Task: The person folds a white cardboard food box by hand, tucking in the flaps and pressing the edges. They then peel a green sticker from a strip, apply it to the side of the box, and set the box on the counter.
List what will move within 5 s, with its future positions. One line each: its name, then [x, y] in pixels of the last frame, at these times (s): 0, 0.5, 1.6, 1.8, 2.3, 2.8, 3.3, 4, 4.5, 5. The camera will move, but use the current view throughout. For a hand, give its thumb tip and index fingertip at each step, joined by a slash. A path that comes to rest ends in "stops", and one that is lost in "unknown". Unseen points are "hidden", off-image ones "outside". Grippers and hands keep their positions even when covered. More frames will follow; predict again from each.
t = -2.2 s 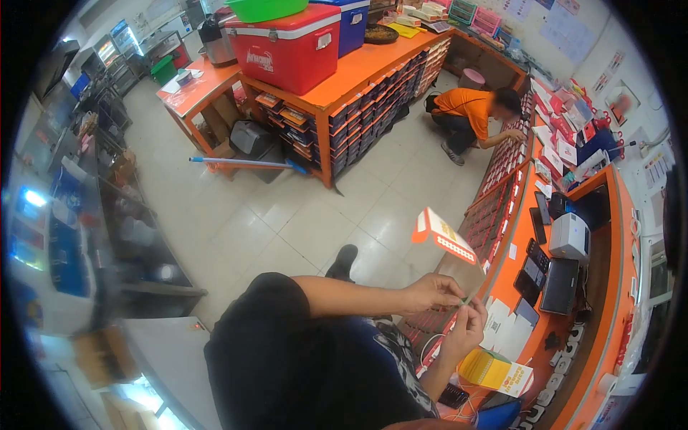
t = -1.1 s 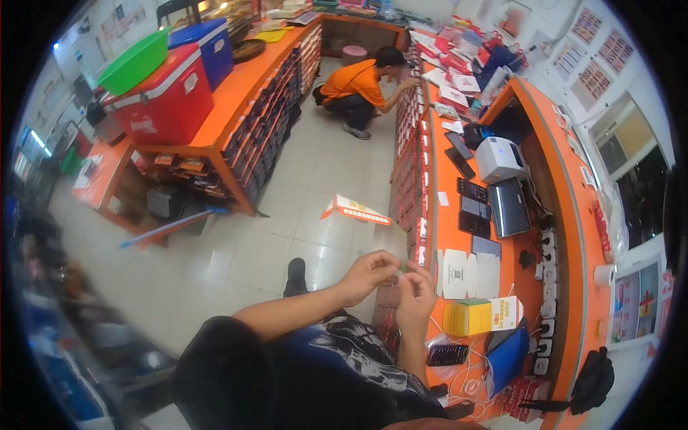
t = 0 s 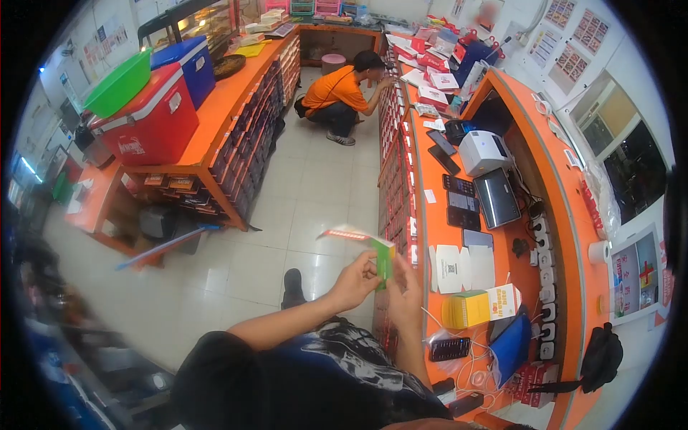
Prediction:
white, yellow and green cardboard food box: [363, 245] [346, 253] [354, 262] [354, 262] [352, 258] [346, 267] [348, 265] [353, 263] [347, 261] [354, 267]
right hand: [385, 280]/[395, 259] [385, 275]/[391, 256] [403, 269]/[403, 265] [407, 269]/[406, 266] [400, 272]/[402, 268] [400, 273]/[403, 271] [402, 271]/[405, 269] [403, 272]/[406, 271] [394, 275]/[398, 273] [396, 276]/[399, 272]

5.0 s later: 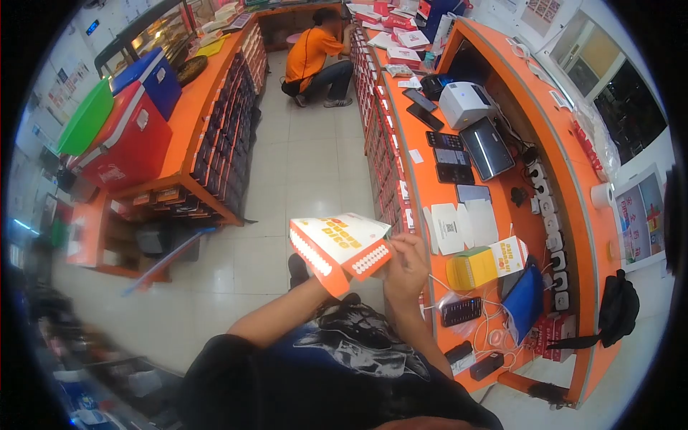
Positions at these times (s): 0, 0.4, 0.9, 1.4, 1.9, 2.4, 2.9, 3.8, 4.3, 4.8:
white, yellow and green cardboard food box: [340, 245] [339, 239] [339, 236] [344, 229] [366, 220] [346, 235] [362, 240] [352, 229] [360, 238] [369, 255]
left hand: [367, 251]/[369, 233] [370, 247]/[371, 229] [366, 243]/[361, 220] [369, 252]/[369, 240] [361, 221]/[365, 216] [371, 232]/[369, 233] [372, 232]/[371, 229] [369, 227]/[371, 218] [373, 231]/[374, 219] [358, 223]/[365, 212]
right hand: [386, 248]/[388, 243] [391, 243]/[391, 240] [385, 241]/[386, 238] [368, 256]/[375, 234] [375, 244]/[374, 232] [378, 239]/[381, 232] [388, 234]/[387, 228] [377, 237]/[378, 231] [375, 236]/[381, 233] [391, 229]/[401, 227]

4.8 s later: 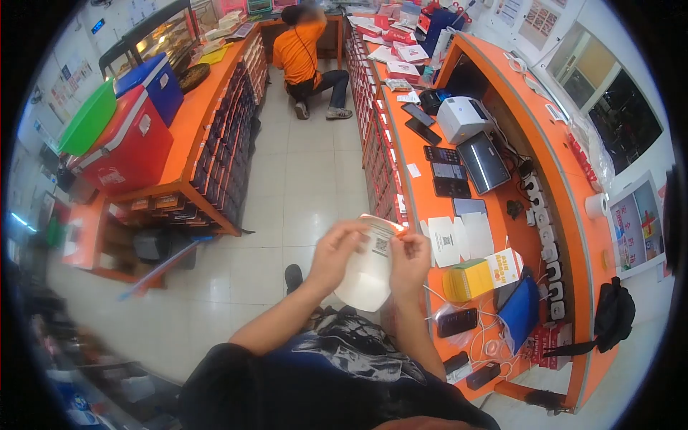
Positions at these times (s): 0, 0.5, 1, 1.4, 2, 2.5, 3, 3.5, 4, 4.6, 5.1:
white, yellow and green cardboard food box: [368, 267] [359, 284] [361, 284] [357, 266] [355, 249] [376, 272] [457, 257] [489, 270] [488, 269] [481, 272] [470, 276]
stack of folded yellow and white food boxes: [482, 276] [482, 276] [482, 276] [482, 276] [482, 276] [482, 276] [482, 276] [482, 276] [482, 276] [475, 274] [461, 280]
left hand: [358, 235]/[364, 225] [357, 234]/[361, 240] [358, 238]/[366, 239] [348, 252]/[355, 234] [354, 257]/[359, 265] [374, 269]/[374, 246] [390, 266]/[391, 249] [367, 264]/[364, 252] [359, 258]/[357, 252] [381, 257]/[381, 252] [372, 265]/[371, 260]
right hand: [389, 241]/[399, 239] [376, 243]/[366, 241] [384, 242]/[375, 246] [372, 257]/[367, 253] [377, 258]/[377, 242] [411, 256]/[396, 250] [467, 268]/[474, 265] [496, 273]/[508, 273] [493, 258]/[497, 262] [495, 256]/[510, 258] [488, 251]/[483, 263]

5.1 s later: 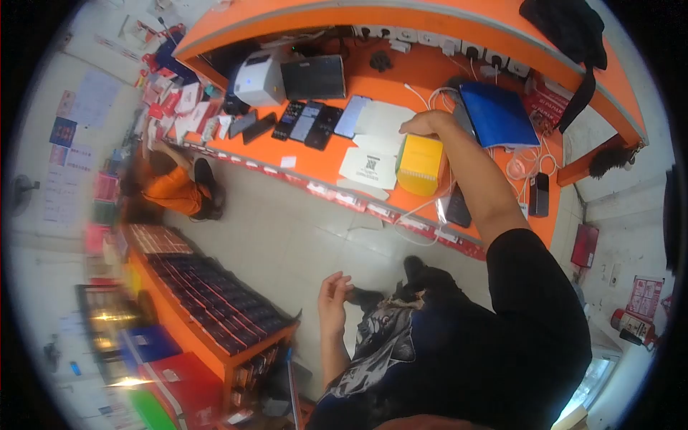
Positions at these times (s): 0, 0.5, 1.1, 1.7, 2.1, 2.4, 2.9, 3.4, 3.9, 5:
white, yellow and green cardboard food box: [421, 159] [423, 158] [425, 162] [428, 146] stops
flat white cardboard box blank: [376, 147] [376, 147] [376, 147] [376, 147] [376, 147] [376, 147] [376, 149] [369, 144] [335, 156] [268, 160]
stack of folded yellow and white food boxes: [420, 170] [428, 166] [430, 168] [426, 152] stops
left hand: [341, 281]/[340, 273] [423, 152]/[404, 133] [426, 142]/[414, 133] [383, 198]/[385, 173] [375, 184]/[370, 181] [367, 190]/[367, 187] [363, 184]/[368, 177] [351, 163]/[353, 158] [326, 218]/[322, 212] [303, 197]/[308, 195]
right hand: [401, 131]/[414, 139] [414, 114]/[425, 97] [410, 122]/[421, 109] [478, 192]/[472, 190] [432, 230]/[428, 229] [417, 243]/[414, 244] [409, 241]/[408, 241] [394, 222]/[393, 222] [340, 183]/[336, 178] [308, 194]/[307, 193]

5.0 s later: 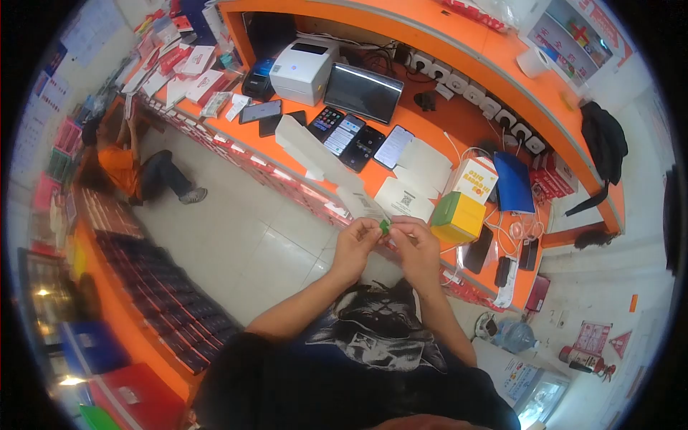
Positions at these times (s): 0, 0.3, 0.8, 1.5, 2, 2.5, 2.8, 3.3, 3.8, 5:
left hand: [381, 230]/[383, 229] [376, 230]/[377, 228] [376, 229]/[379, 224] [374, 227]/[377, 222] [370, 230]/[368, 223] [367, 228]/[369, 218] [363, 230]/[364, 221] stops
right hand: [395, 231]/[391, 228] [392, 229]/[388, 229] [390, 229]/[387, 228] [389, 233]/[386, 230] [383, 233]/[385, 227] [383, 228]/[384, 224] [379, 230]/[378, 228] [372, 232]/[370, 230] [369, 232]/[368, 229] [374, 239]/[375, 234]

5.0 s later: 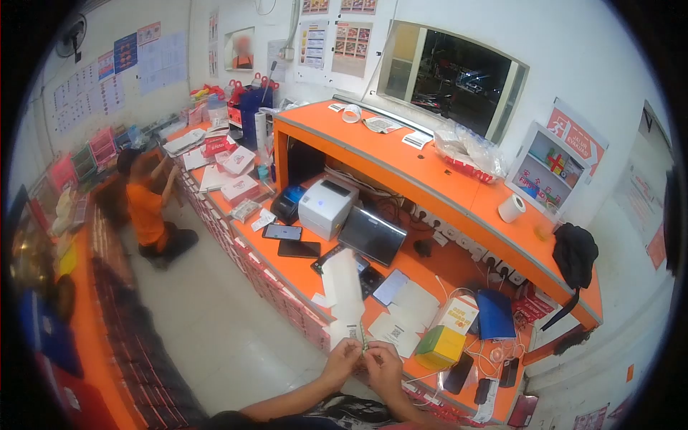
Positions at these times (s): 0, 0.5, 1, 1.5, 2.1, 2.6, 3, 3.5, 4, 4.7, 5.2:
flat white cardboard box blank: [345, 299] [346, 308] [328, 310] [329, 303] [346, 299] [379, 313] [374, 311] [348, 324] [338, 348] stops
left hand: [359, 348]/[361, 346] [362, 353]/[364, 352] [360, 352]/[360, 348] [359, 350]/[362, 345] [357, 354]/[359, 348] [353, 361]/[358, 356] [359, 359]/[362, 345] [365, 342]/[365, 345] [358, 351]/[359, 353] stops
right hand: [367, 355]/[369, 352] [370, 354]/[371, 352] [368, 355]/[368, 353] [367, 354]/[367, 351] [360, 359]/[369, 341] [397, 331]/[395, 327] [395, 332]/[392, 330] [380, 339]/[379, 335] [367, 354]/[367, 354] [369, 354]/[367, 355] [363, 356]/[363, 355]

